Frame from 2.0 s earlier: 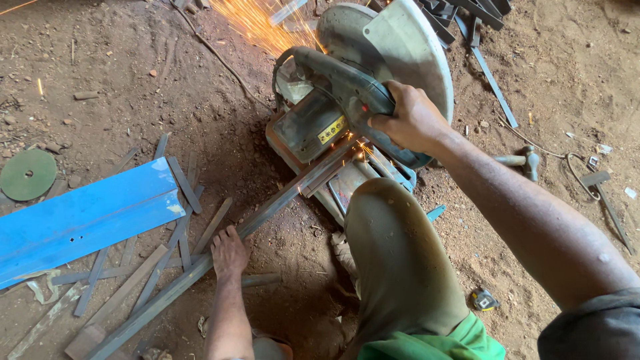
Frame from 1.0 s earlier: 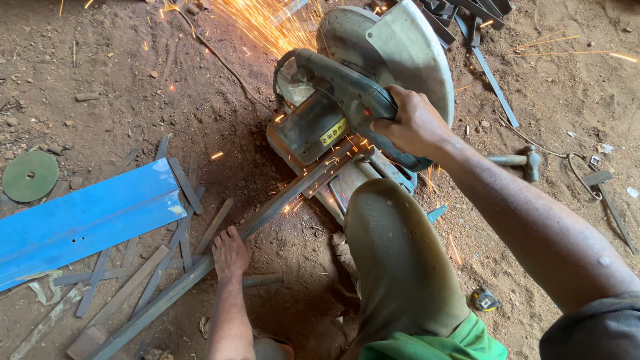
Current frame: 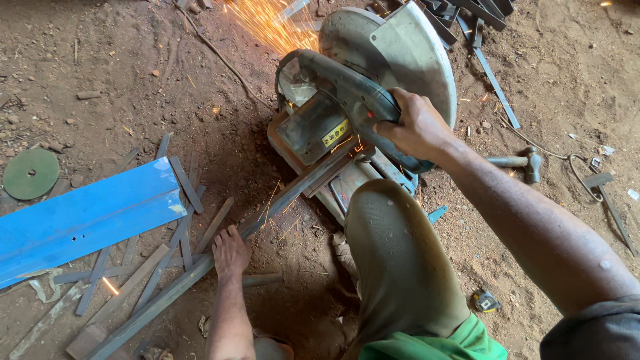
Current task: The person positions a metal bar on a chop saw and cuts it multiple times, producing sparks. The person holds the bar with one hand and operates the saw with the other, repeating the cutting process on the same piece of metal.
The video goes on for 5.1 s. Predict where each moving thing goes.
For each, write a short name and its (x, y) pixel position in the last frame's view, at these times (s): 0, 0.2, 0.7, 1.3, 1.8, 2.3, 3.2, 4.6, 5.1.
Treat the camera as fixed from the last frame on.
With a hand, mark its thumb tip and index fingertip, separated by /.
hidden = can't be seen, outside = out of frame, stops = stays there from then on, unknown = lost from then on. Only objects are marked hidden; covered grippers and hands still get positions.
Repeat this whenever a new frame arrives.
long square metal bar: (241, 233) (241, 234) (242, 233) (241, 233) (240, 234) (238, 233) (236, 229) (233, 222) (236, 226)
chop saw with red disc: (367, 91) (367, 92) (367, 93) (365, 93) (364, 94) (363, 94) (367, 94) (339, 65) (349, 70)
left hand: (250, 236)/(233, 232) (250, 236)/(233, 231) (250, 237)/(233, 231) (249, 237)/(232, 232) (247, 238)/(231, 231) (245, 237)/(228, 229) (244, 233)/(227, 228) (268, 206)/(244, 197) (218, 252)/(187, 257)
right hand: (378, 127)/(381, 110) (379, 128)/(381, 107) (379, 129)/(382, 111) (378, 130)/(379, 110) (379, 131)/(379, 110) (378, 131)/(379, 108) (381, 130)/(383, 108) (326, 31)/(340, 12) (343, 37)/(352, 21)

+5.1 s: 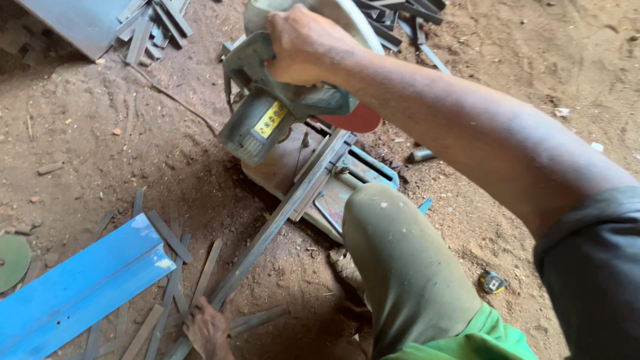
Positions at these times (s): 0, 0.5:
chop saw with red disc: (298, 90) (315, 97)
left hand: (230, 294)/(202, 304) (230, 283)/(206, 287)
right hand: (281, 62)/(289, 46) (321, 102)/(323, 94)

